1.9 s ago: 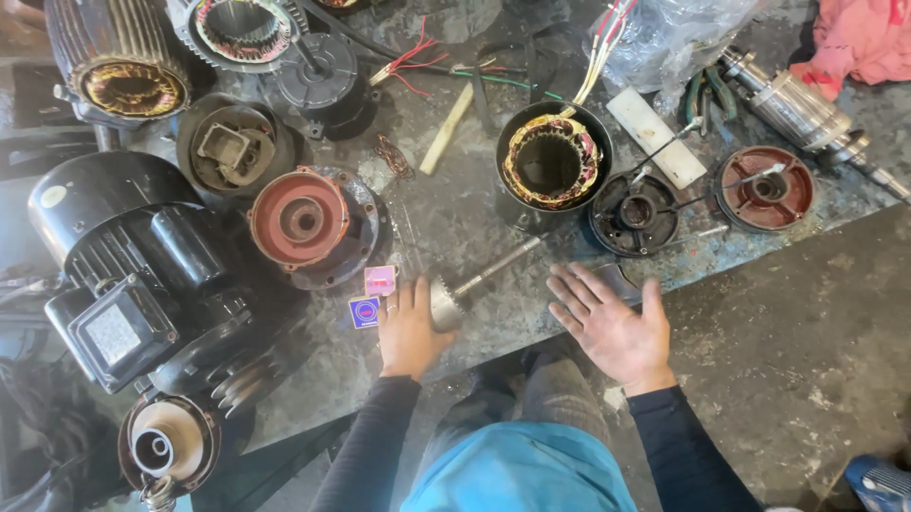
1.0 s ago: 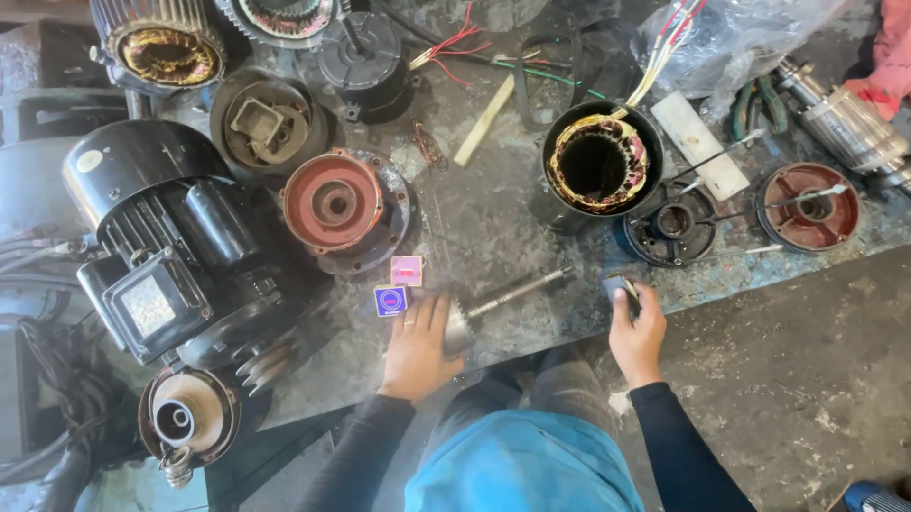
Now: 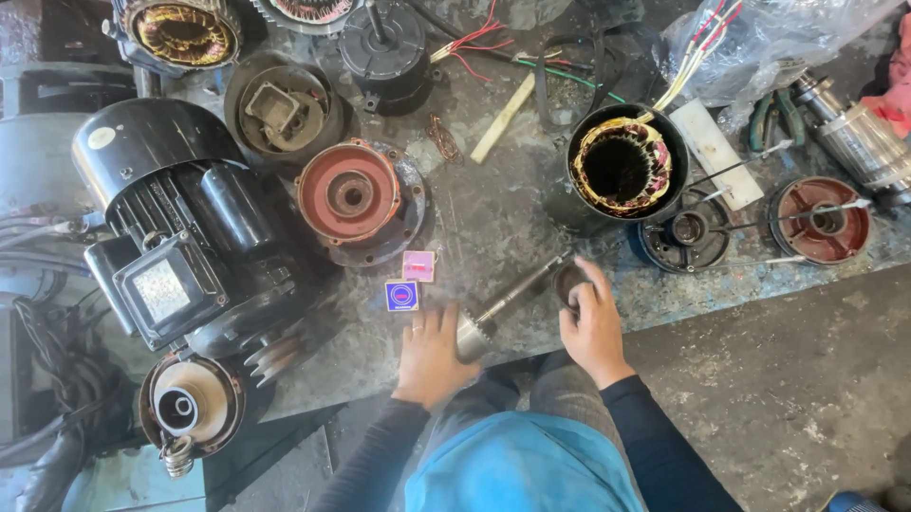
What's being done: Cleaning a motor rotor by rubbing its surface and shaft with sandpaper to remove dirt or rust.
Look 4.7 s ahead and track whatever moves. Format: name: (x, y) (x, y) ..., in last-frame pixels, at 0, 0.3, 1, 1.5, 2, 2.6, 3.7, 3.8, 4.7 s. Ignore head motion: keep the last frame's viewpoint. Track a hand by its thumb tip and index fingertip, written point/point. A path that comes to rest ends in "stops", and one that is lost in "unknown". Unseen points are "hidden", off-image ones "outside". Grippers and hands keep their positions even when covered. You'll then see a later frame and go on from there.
dark folded sandpaper: (568, 284) (550, 271) (523, 279) (509, 294) (538, 277) (532, 279) (515, 289) (512, 297) (514, 305)
right hand: (571, 306)/(575, 310) (556, 288)/(560, 291) (538, 319)/(532, 307) (522, 333)/(518, 323) (553, 304)/(548, 290) (544, 316)/(538, 308) (528, 328)/(522, 317) (535, 330)/(524, 322) (540, 346)/(528, 335)

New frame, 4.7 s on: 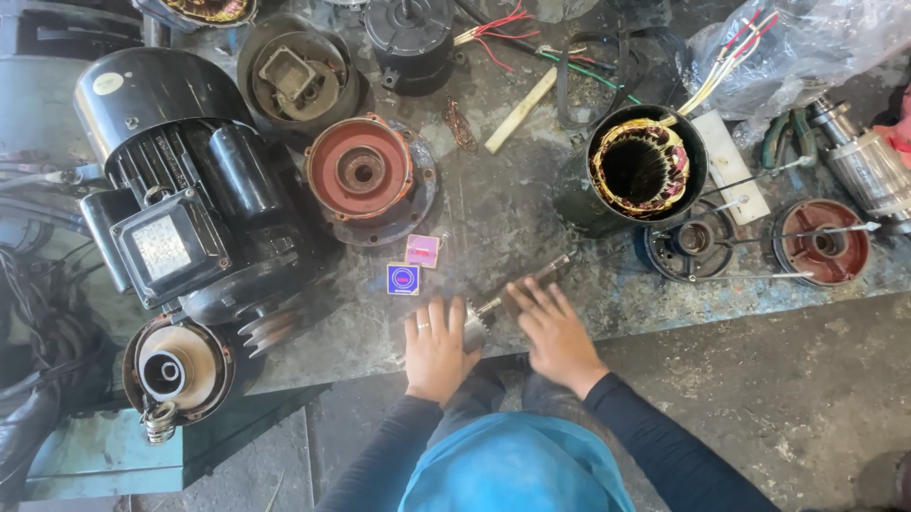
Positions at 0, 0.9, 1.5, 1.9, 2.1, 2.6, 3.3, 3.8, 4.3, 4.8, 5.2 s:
dark folded sandpaper: (514, 299) (525, 294) (523, 294) (552, 286) (523, 297) (542, 289) (519, 305) (548, 293) (534, 301) (515, 282) (513, 289)
left hand: (472, 352)/(456, 300) (475, 353)/(457, 300) (479, 353)/(461, 302) (475, 357)/(461, 298) (474, 358)/(462, 299) (474, 358)/(462, 296) (475, 358)/(463, 298) (475, 361)/(466, 300) (474, 363)/(468, 295) (462, 336)/(462, 275) (461, 337)/(462, 275)
right hand: (536, 341)/(525, 329) (548, 334)/(536, 321) (547, 333)/(534, 321) (563, 312)/(560, 297) (541, 340)/(535, 330) (540, 313)/(544, 307) (525, 345)/(510, 297) (547, 323)/(544, 275) (538, 336)/(526, 290) (521, 323)/(510, 278) (519, 333)/(507, 286)

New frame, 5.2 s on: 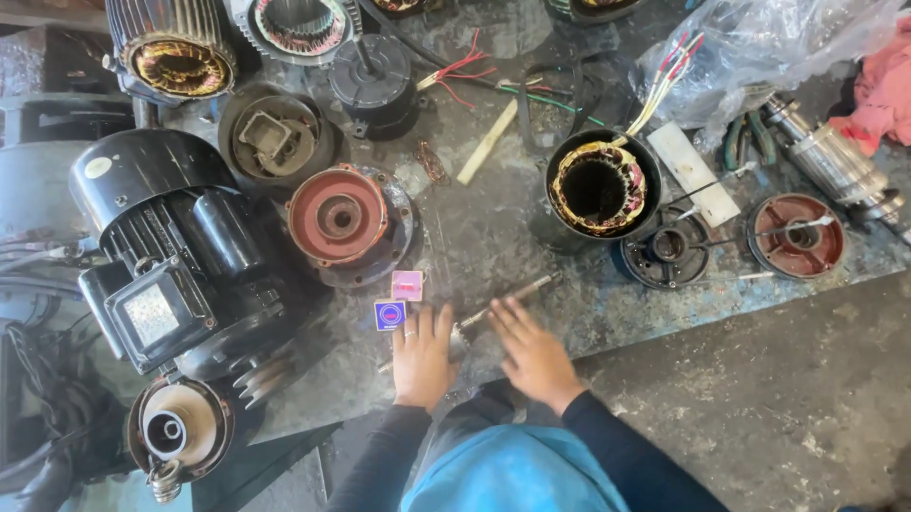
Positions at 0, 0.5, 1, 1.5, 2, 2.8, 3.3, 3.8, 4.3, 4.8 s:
metal rotor with long shaft: (463, 326) (462, 326) (468, 330) (472, 343) (470, 342) (470, 339) (469, 340) (476, 353) stops
dark folded sandpaper: (497, 316) (542, 289) (501, 318) (535, 314) (522, 313) (500, 324) (534, 306) (514, 338) (519, 336) (544, 323)
left hand: (453, 368)/(446, 307) (457, 364)/(445, 307) (464, 370)/(450, 311) (470, 378)/(448, 320) (470, 382)/(445, 324) (479, 377)/(442, 320) (475, 377)/(442, 319) (475, 391)/(453, 334) stops
right hand: (508, 359)/(489, 314) (546, 321)/(538, 273) (516, 362)/(494, 315) (539, 349)/(528, 298) (542, 344)/(514, 302) (519, 362)/(493, 318) (547, 333)/(527, 290) (530, 380)/(511, 335) (520, 379)/(516, 336) (543, 355)/(537, 301)

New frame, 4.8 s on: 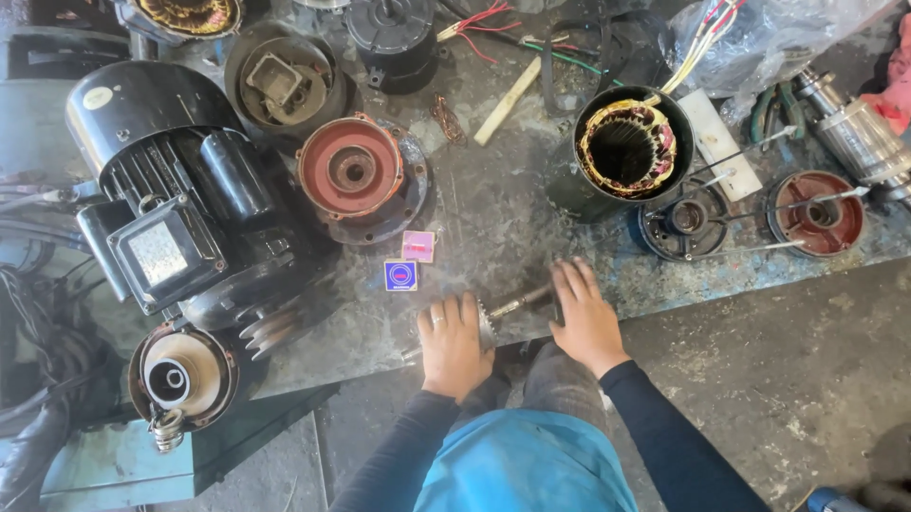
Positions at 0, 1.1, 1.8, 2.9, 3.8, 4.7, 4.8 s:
metal rotor with long shaft: (491, 317) (487, 310) (481, 302) (489, 316) (476, 299) (477, 308) (478, 307)
dark folded sandpaper: (559, 290) (526, 298) (549, 280) (527, 307) hidden (534, 287) (505, 299)
left hand: (489, 352)/(466, 295) (490, 346)/(464, 287) (487, 333)/(462, 282) (483, 354)/(464, 292) (465, 341)/(456, 281) (473, 343)/(458, 282) (473, 343)/(459, 282)
right hand: (555, 323)/(553, 268) (535, 340)/(521, 284) (561, 321)/(543, 276) (543, 339)/(519, 293) (562, 301)/(529, 264) (545, 319)/(531, 270) (518, 328)/(500, 280)

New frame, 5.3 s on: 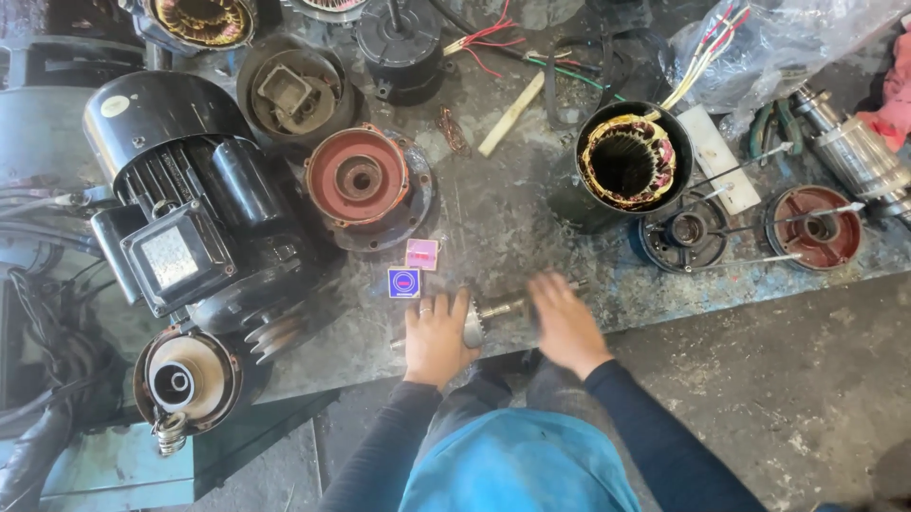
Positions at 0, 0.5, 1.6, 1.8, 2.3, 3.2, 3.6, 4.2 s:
metal rotor with long shaft: (478, 317) (478, 316) (484, 327) (485, 328) (484, 327) (483, 326) (482, 320) (468, 293)
dark folded sandpaper: (537, 303) (552, 296) (529, 325) (550, 325) (523, 338) (544, 330) (537, 317) (535, 311)
left hand: (473, 352)/(463, 292) (471, 351)/(462, 292) (472, 363)/(470, 306) (472, 361)/(469, 306) (472, 366)/(467, 306) (475, 362)/(465, 302) (479, 355)/(469, 292) (474, 331)/(444, 278)
right hand: (551, 324)/(532, 281) (574, 317)/(555, 273) (536, 368)/(524, 304) (539, 358)/(543, 296) (514, 367)/(516, 309) (540, 358)/(531, 317) (549, 349)/(526, 315) (535, 335)/(507, 314)

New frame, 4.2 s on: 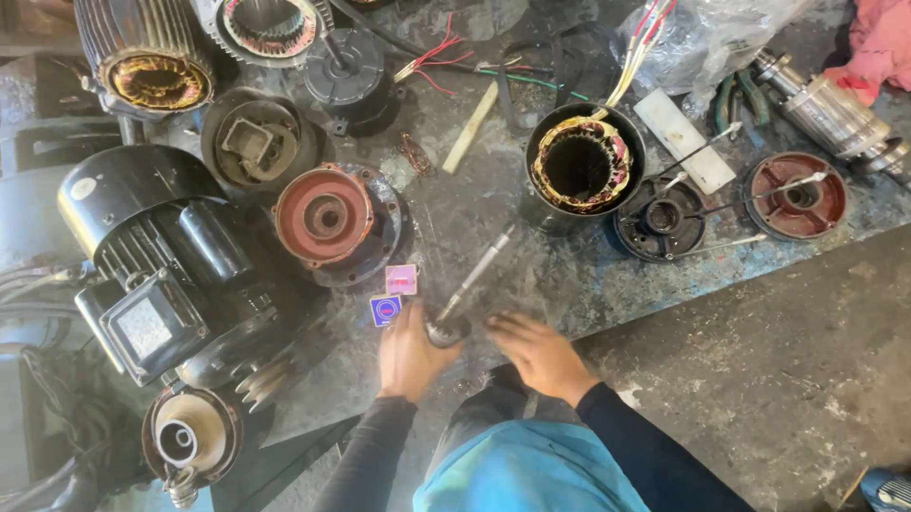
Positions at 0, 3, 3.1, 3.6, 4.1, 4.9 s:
metal rotor with long shaft: (450, 313) (466, 335) (472, 337) (456, 318) (467, 330) (434, 332)
dark folded sandpaper: (510, 327) (556, 323) (556, 323) (553, 304) (516, 282) (480, 303)
left hand: (461, 350)/(424, 301) (479, 371)/(436, 322) (480, 371)/(439, 318) (452, 360)/(429, 305) (472, 377)/(432, 317) (429, 375)/(413, 315)
right hand: (521, 347)/(489, 330) (703, 261)/(743, 352) (596, 298)/(614, 298) (548, 322)/(557, 285) (520, 295)/(507, 269) (488, 327)/(471, 294)

